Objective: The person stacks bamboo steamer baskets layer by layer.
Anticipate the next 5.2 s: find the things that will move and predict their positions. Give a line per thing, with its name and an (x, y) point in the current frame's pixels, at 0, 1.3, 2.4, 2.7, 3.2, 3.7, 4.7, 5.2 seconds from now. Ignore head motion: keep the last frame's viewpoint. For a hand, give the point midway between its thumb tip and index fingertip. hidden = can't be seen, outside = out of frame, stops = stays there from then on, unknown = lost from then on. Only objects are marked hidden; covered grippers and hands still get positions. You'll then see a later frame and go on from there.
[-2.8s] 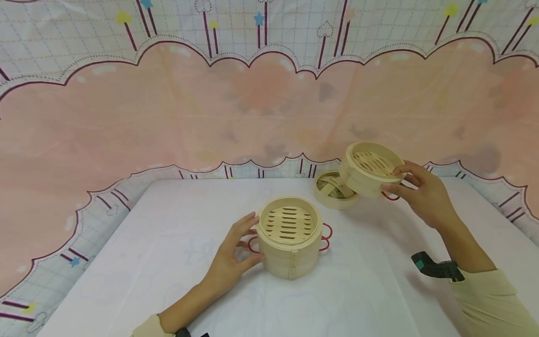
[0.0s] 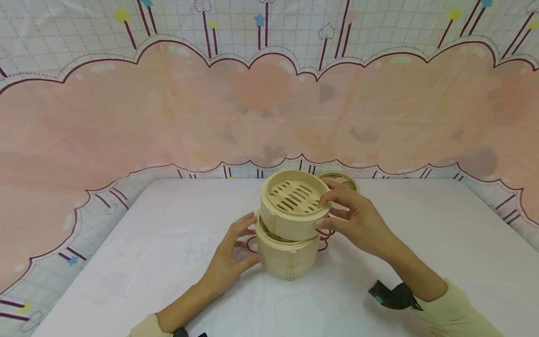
bamboo steamer basket with red handles: (295, 204) (288, 211) stops
left hand: (254, 237) (256, 238) (256, 216) stops
right hand: (314, 216) (306, 222) (307, 227) (307, 228) (308, 224) (309, 220) (312, 217) (312, 216)

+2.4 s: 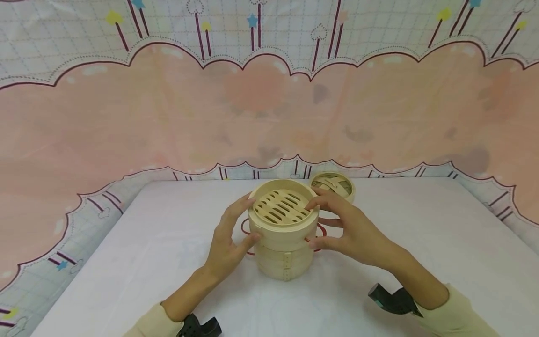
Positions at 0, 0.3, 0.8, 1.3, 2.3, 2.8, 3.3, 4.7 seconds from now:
right hand: (302, 227) (302, 228) (303, 223) (305, 220) (307, 217) (308, 216) (310, 210) (310, 217)

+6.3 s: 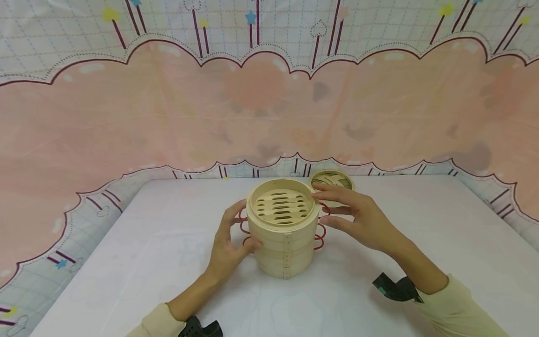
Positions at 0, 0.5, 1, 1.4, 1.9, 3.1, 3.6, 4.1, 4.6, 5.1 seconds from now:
woven bamboo steamer lid: (333, 183) (333, 183) (333, 183) (333, 183) (333, 183) (334, 189) (335, 192) (335, 195) (336, 196) (337, 181)
right hand: (312, 209) (326, 192) (339, 188) (338, 197) (336, 202) (336, 205) (338, 206) (337, 207) (340, 205) (343, 192)

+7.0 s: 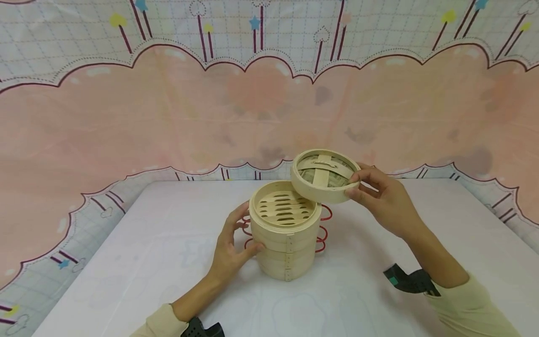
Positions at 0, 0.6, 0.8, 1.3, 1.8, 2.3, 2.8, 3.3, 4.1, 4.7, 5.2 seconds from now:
woven bamboo steamer lid: (325, 175) (315, 181) (310, 183) (302, 187) (295, 189) (291, 193) (287, 196) (286, 197) (285, 199) stops
right hand: (343, 188) (334, 193) (330, 196) (323, 199) (317, 200) (314, 204) (311, 207) unknown

